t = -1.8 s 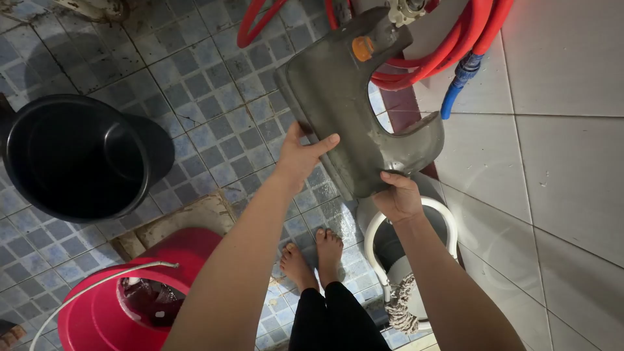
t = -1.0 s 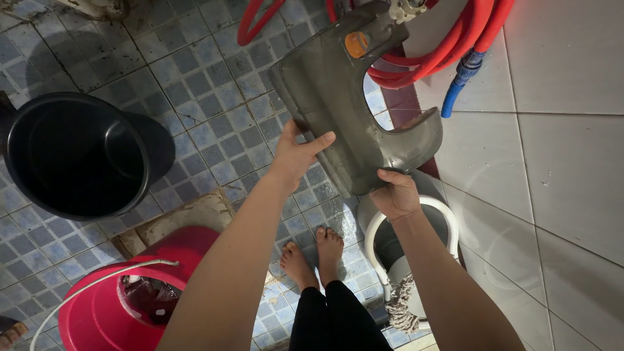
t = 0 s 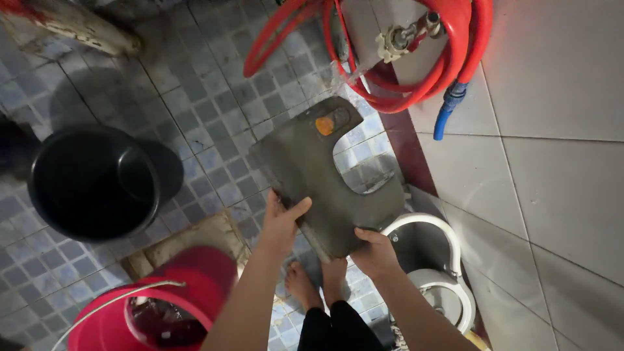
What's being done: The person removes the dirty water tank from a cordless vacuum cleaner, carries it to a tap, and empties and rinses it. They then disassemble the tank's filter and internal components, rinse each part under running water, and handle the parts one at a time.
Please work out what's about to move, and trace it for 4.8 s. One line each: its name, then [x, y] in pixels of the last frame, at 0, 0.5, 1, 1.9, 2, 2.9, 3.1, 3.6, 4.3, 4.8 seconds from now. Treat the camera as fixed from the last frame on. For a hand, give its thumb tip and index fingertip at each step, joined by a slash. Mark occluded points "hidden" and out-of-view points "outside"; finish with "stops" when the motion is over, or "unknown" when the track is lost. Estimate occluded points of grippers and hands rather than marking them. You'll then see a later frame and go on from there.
translucent grey water tank with orange cap: [317, 183] [306, 185] [305, 150] [246, 107] [244, 107] [219, 120] [218, 119] [214, 116] [169, 146] [19, 151]
metal tap handle: [430, 22] [430, 22] [430, 22] [430, 22] [430, 22] [410, 29] [409, 26] [412, 27] [435, 34] [435, 34]
left hand: [310, 199]/[291, 170] [296, 206]/[279, 181] [311, 153]/[275, 135] [260, 130]/[227, 74] [259, 131]/[228, 73] [231, 149]/[198, 89] [230, 146]/[196, 87] [226, 150]/[190, 90] [180, 184]/[130, 88] outside
right hand: [356, 228]/[352, 200] [350, 233]/[338, 215] [347, 188]/[332, 175] [372, 171]/[372, 164] [384, 154]/[388, 145] [402, 35]/[426, 19] [393, 34]/[426, 15] [392, 21]/[422, 5] [427, 110]/[427, 64] unknown

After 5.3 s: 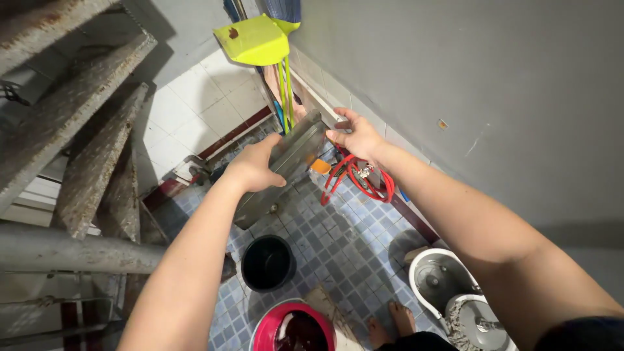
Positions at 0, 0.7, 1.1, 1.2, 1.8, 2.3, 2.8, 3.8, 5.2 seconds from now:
translucent grey water tank with orange cap: [288, 164] [287, 152] [288, 179] [288, 188] [293, 196] [298, 190] [309, 182] [316, 197] [327, 178]
left hand: [282, 185]/[279, 144] [285, 170]/[279, 128] [290, 184]/[276, 158] [291, 192]/[278, 167] [294, 200]/[284, 178] [306, 198]/[290, 169] [317, 194]/[306, 159] [305, 174]/[295, 176] [305, 241]/[300, 223]
right hand: [328, 135]/[333, 109] [340, 125]/[339, 121] [309, 215]/[301, 218] [305, 218]/[294, 218] [277, 272]/[304, 221] [273, 253]/[309, 216] [277, 248]/[312, 206] [294, 237]/[320, 207] [296, 226]/[338, 196]

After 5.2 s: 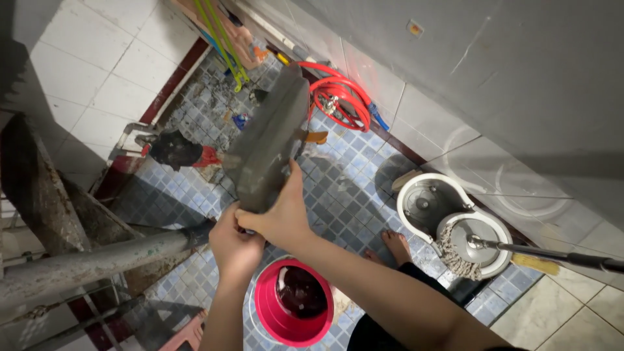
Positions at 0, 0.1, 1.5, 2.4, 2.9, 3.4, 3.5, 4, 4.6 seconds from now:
translucent grey water tank with orange cap: [270, 139] [267, 140] [230, 153] [221, 114] [203, 72] [184, 77] [180, 78] [187, 85] [210, 109]
left hand: [261, 224]/[251, 204] [257, 222]/[247, 204] [209, 180]/[198, 160] [186, 131]/[194, 80] [142, 139]/[112, 96] [138, 160]/[97, 148] [139, 164]/[99, 157] [126, 165]/[97, 145] [108, 188]/[115, 183]
right hand: [242, 214]/[290, 159] [235, 213]/[286, 158] [274, 160]/[281, 111] [280, 123]/[283, 81] [300, 57]/[293, 59] [298, 29]/[287, 16] [296, 27]/[289, 11] [301, 19]/[286, 6] [314, 25]/[304, 25]

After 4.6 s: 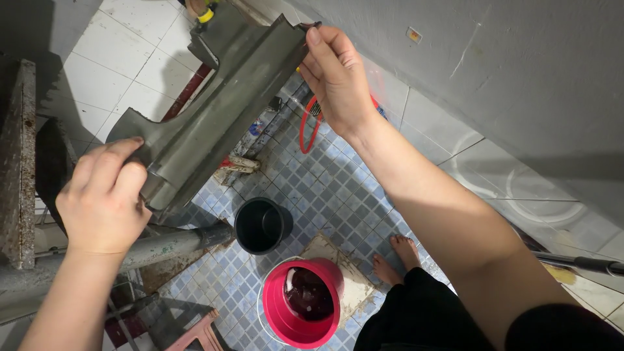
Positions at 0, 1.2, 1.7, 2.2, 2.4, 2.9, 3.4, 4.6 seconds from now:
translucent grey water tank with orange cap: [222, 112] [145, 55] [156, 70] [108, 51] [127, 72] [176, 112] [249, 127] [263, 113]
left hand: [130, 184]/[136, 178] [130, 159]/[89, 134] [134, 172]/[126, 148] [98, 188]/[43, 164] [53, 208]/[13, 201] [74, 199]/[73, 210] [166, 207]/[167, 219] [227, 206]/[197, 178]
right hand: [317, 35]/[309, 35] outside outside outside outside outside [370, 5]/[341, 1] [368, 27]/[348, 45]

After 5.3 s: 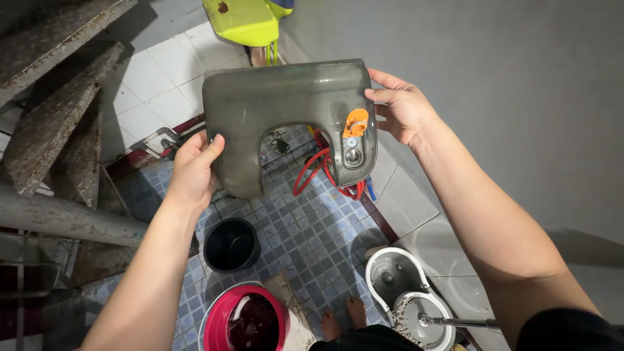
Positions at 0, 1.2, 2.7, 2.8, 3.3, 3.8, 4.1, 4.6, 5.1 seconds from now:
translucent grey water tank with orange cap: [288, 105] [277, 117] [357, 181] [370, 190] [421, 256] outside outside hidden hidden
left hand: [220, 138]/[228, 129] [181, 133]/[184, 132] [297, 190]/[306, 184] [306, 192]/[315, 187] [345, 226]/[358, 220] outside outside outside outside
right hand: [366, 91]/[363, 69] [365, 105]/[372, 83] [438, 183]/[430, 179] [447, 201]/[442, 190] outside/[517, 299] outside unknown

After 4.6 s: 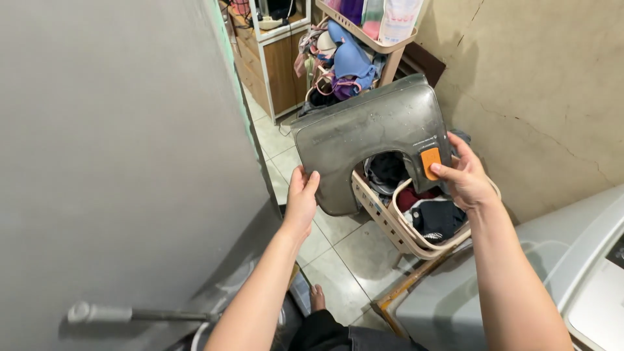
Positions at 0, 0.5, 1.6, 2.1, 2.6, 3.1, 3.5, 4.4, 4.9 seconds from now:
translucent grey water tank with orange cap: [369, 137] [369, 98] [286, 76] [232, 85] [170, 80] [155, 99] [132, 114] [36, 38] outside
left hand: [315, 172]/[315, 162] [311, 121]/[313, 116] [247, 96]/[247, 95] [202, 117]/[204, 116] [142, 117]/[145, 119] [138, 137]/[138, 138] [128, 156]/[128, 157] [69, 77]/[60, 82] [14, 27]/[7, 37]
right hand: [431, 169]/[439, 135] [420, 132]/[433, 108] [332, 92]/[334, 79] [279, 86]/[276, 76] [217, 76]/[214, 64] [198, 84]/[191, 78] [173, 91]/[163, 86] outside/[49, 3] outside/[53, 5]

